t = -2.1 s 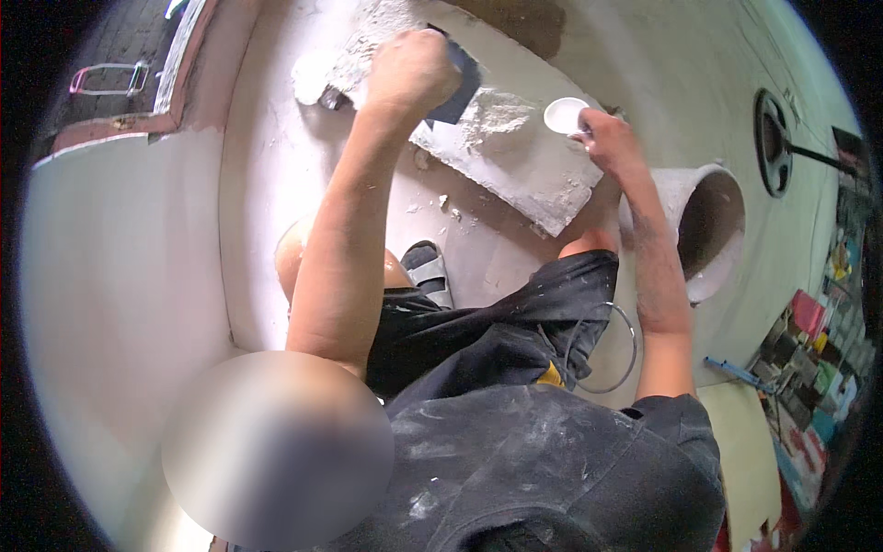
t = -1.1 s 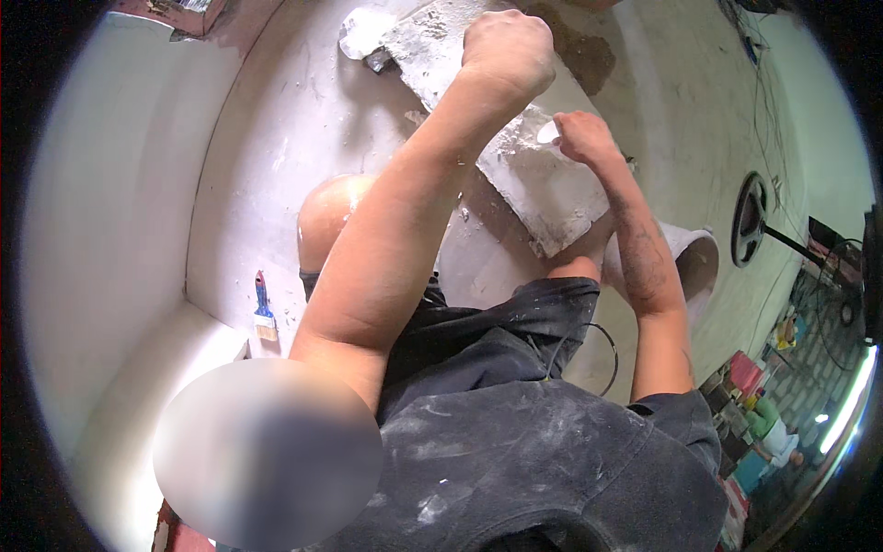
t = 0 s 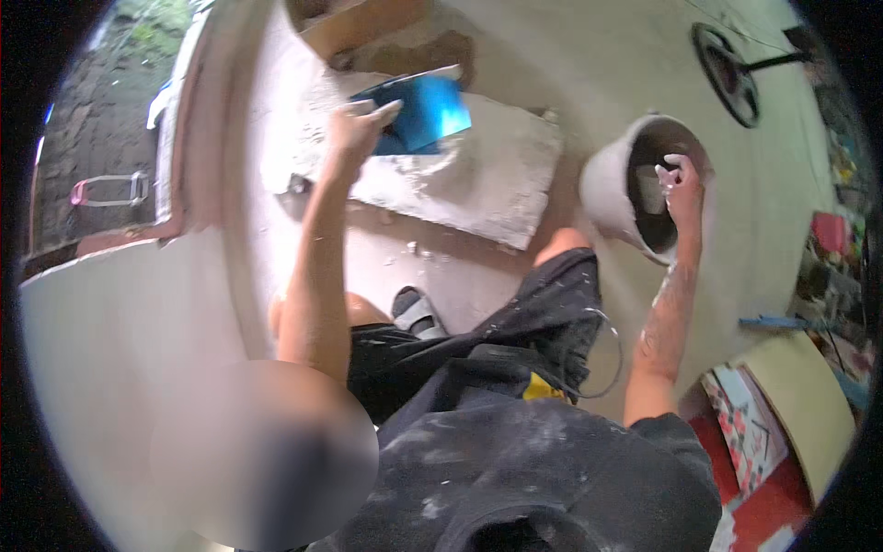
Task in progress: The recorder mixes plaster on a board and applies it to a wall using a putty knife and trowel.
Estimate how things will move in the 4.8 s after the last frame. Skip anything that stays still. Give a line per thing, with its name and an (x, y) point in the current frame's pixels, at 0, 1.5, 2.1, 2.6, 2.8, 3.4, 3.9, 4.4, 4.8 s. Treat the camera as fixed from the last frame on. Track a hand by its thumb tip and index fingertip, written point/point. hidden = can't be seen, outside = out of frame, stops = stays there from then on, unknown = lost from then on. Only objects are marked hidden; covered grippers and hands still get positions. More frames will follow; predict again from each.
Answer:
white plastic cup: (651, 188) (633, 165) stops
blue steel scraper: (403, 119) hidden (305, 108) (311, 120) (311, 117) (306, 115) (316, 120) stops
blue steel scraper: (439, 110) (464, 141) (442, 133) (450, 134) (436, 194) (433, 158) (421, 187) (438, 153) (432, 169)
left hand: (399, 106)/(380, 129) (278, 114)/(278, 108) (289, 123)/(287, 116) (289, 129)/(289, 103) (286, 124)/(291, 104) (286, 129)/(292, 116) (290, 125)/(298, 110) (296, 129)/(301, 104) (292, 129)/(301, 115)
right hand: (658, 170)/(665, 161) (457, 133)/(462, 126) (459, 140)/(439, 131) (465, 148)/(451, 136) (451, 204)/(439, 194) (449, 161)/(442, 154) (437, 188)/(430, 181) (451, 155)/(444, 147) (442, 175)/(441, 166)

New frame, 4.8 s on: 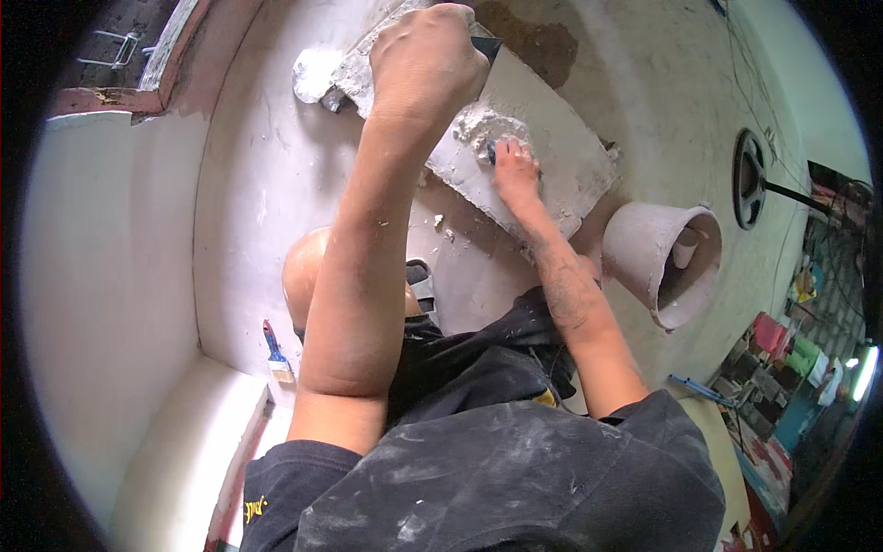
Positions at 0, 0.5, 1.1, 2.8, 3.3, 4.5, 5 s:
blue steel scraper: (486, 58) (490, 63) (485, 53) (470, 85) (483, 75) (473, 104) (480, 108)
blue steel scraper: (493, 150) (508, 148) (497, 129) (528, 124) (478, 169) (514, 139) (509, 150)
left hand: (450, 48)/(461, 37) (459, 48)/(470, 32) (452, 56)/(465, 33) (454, 60)/(465, 44) (463, 52)/(476, 33) (459, 55)/(467, 44) (470, 58)/(482, 44)
right hand: (502, 162)/(503, 153) (519, 157)/(517, 147) (509, 134)/(505, 130) (538, 137)/(533, 126) (491, 176)/(490, 166) (520, 155)/(516, 146) (515, 152)/(513, 147)

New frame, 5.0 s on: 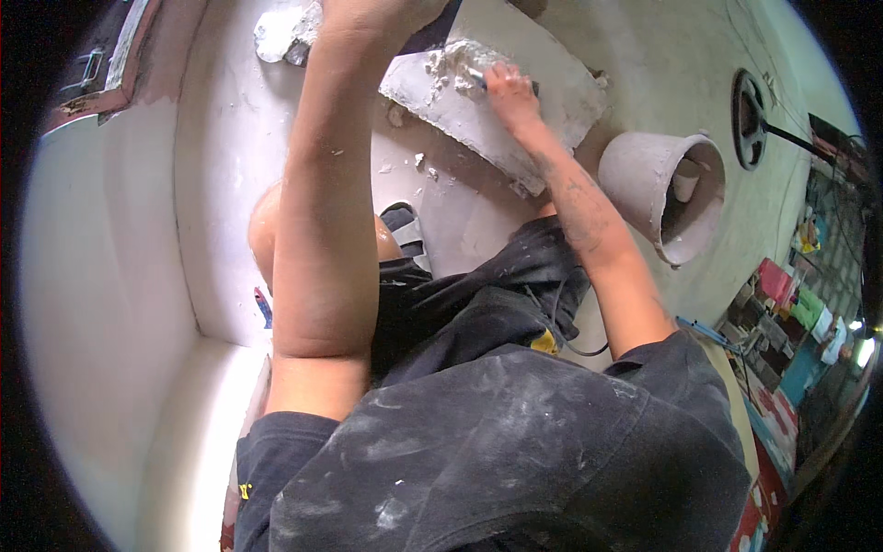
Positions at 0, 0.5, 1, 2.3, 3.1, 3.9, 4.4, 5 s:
blue steel scraper: (435, 28) hidden hidden (426, 21) (416, 30) (431, 20) (435, 17) (441, 31)
blue steel scraper: (486, 83) (490, 96) (493, 99) (491, 68) (476, 64) (476, 63) (471, 65) (498, 73)
left hand: outside outside outside outside outside outside outside (442, 3)/(419, 3)
right hand: (492, 84)/(490, 79) (502, 100)/(500, 98) (508, 100)/(503, 95) (497, 73)/(493, 72) (495, 73)/(492, 71) (497, 62)/(492, 65) (496, 70)/(489, 69) (497, 60)/(507, 57)

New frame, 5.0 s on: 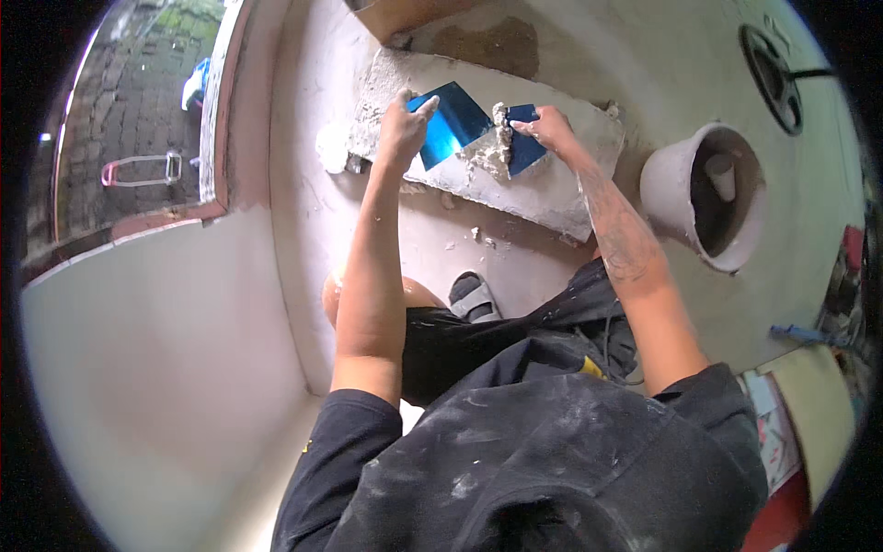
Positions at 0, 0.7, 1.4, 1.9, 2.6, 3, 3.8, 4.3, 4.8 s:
blue steel scraper: (450, 124) (493, 123) (495, 119) (478, 116) (503, 120) (487, 93) (481, 96) (474, 105) (482, 110)
blue steel scraper: (521, 138) (502, 145) (502, 136) (507, 123) (528, 109) (517, 117) (521, 111) (535, 111) (547, 125)
left hand: (439, 102)/(425, 106) (490, 137)/(487, 126) (488, 138)/(491, 124) (470, 122)/(474, 113) (485, 126)/(489, 123) (474, 111)/(482, 102) (472, 112)/(477, 105) (465, 115)/(468, 110) (471, 118)/(472, 116)
right hand: (515, 127)/(526, 121) (517, 138)/(523, 113) (495, 143)/(502, 135) (517, 146)/(516, 133) (516, 139)/(516, 137) (525, 128)/(524, 127) (542, 135)/(538, 122) (547, 125)/(550, 113) (545, 128)/(548, 131)

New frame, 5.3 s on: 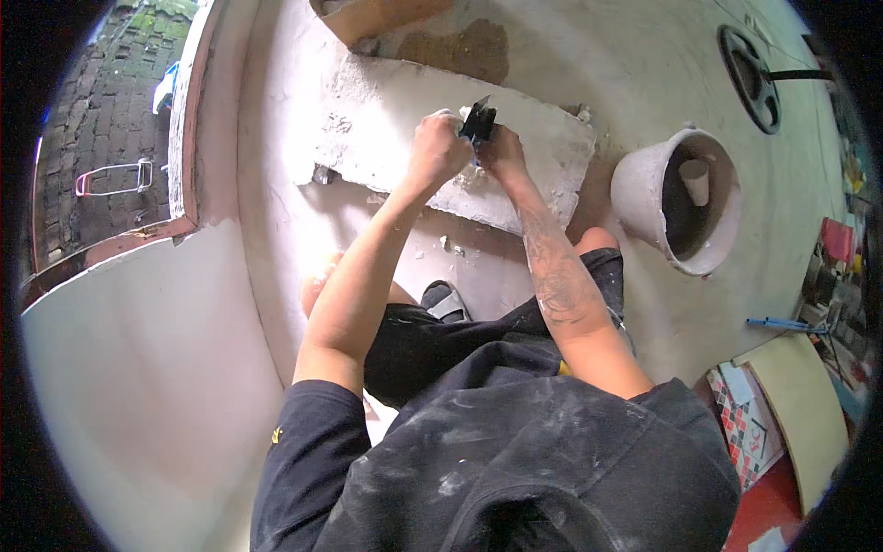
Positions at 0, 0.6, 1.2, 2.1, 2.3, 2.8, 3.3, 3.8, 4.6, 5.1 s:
blue steel scraper: (473, 121) (473, 128) (471, 138) (427, 90) (431, 80) hidden hidden hidden hidden hidden
blue steel scraper: (486, 127) (484, 143) (529, 135) (538, 136) (550, 172) (525, 177) (511, 165) (490, 127) (474, 121) (464, 136)
left hand: (458, 141)/(460, 133) (461, 147)/(461, 141) (452, 149)/(450, 152) (414, 107)/(412, 98) (422, 89)/(414, 81) (375, 82)/(375, 61) (351, 85)/(352, 71) (354, 91)/(358, 76) (361, 89)/(366, 73) (362, 86)/(364, 75)
right hand: (480, 137)/(481, 136) (486, 159)/(487, 154) (557, 150)/(548, 125) (550, 139)/(553, 128) (560, 159)/(560, 157) (524, 164)/(536, 170) (508, 143)/(518, 147) (489, 136)/(499, 130) (481, 119)/(477, 124) (486, 130)/(478, 134)

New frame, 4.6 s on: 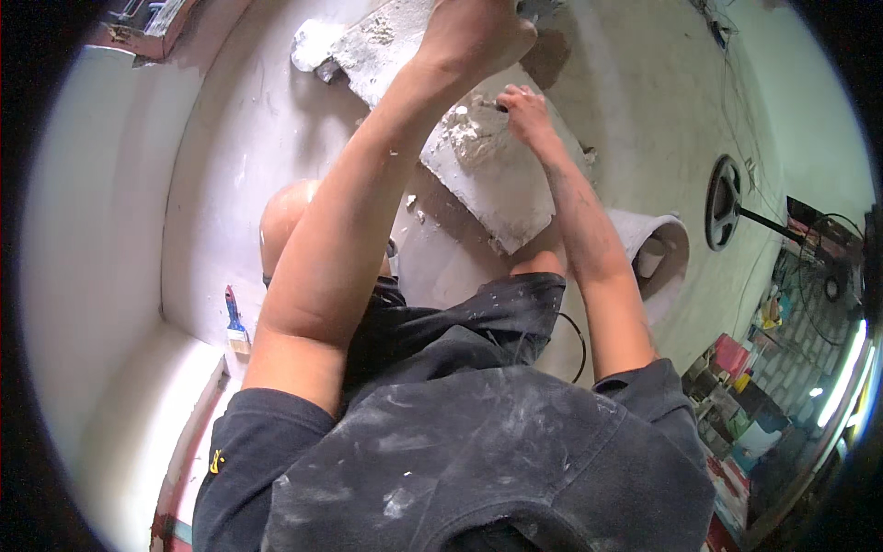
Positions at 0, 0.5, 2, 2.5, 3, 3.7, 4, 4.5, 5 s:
blue steel scraper: hidden hidden hidden hidden (535, 2) (538, 16) (540, 21) (541, 29) (452, 141)
blue steel scraper: (502, 106) (484, 114) hidden (474, 108) (494, 91) (503, 99) (508, 102) (515, 108) (493, 93)
left hand: (508, 17)/(520, 8) (510, 15)/(517, 8) (491, 6)/(495, 4) (499, 17)/(506, 7) (506, 17)/(508, 6) (502, 37)/(503, 25) (527, 72)/(537, 49) (535, 39)/(538, 29) (423, 155)/(431, 122)
right hand: (510, 109)/(503, 111) (507, 120)/(497, 119) (490, 79)/(473, 76) (497, 107)/(478, 106) (514, 95)/(498, 90) (490, 108)/(487, 104) (506, 105)/(504, 99) (526, 112)/(528, 111) (496, 115)/(496, 108)

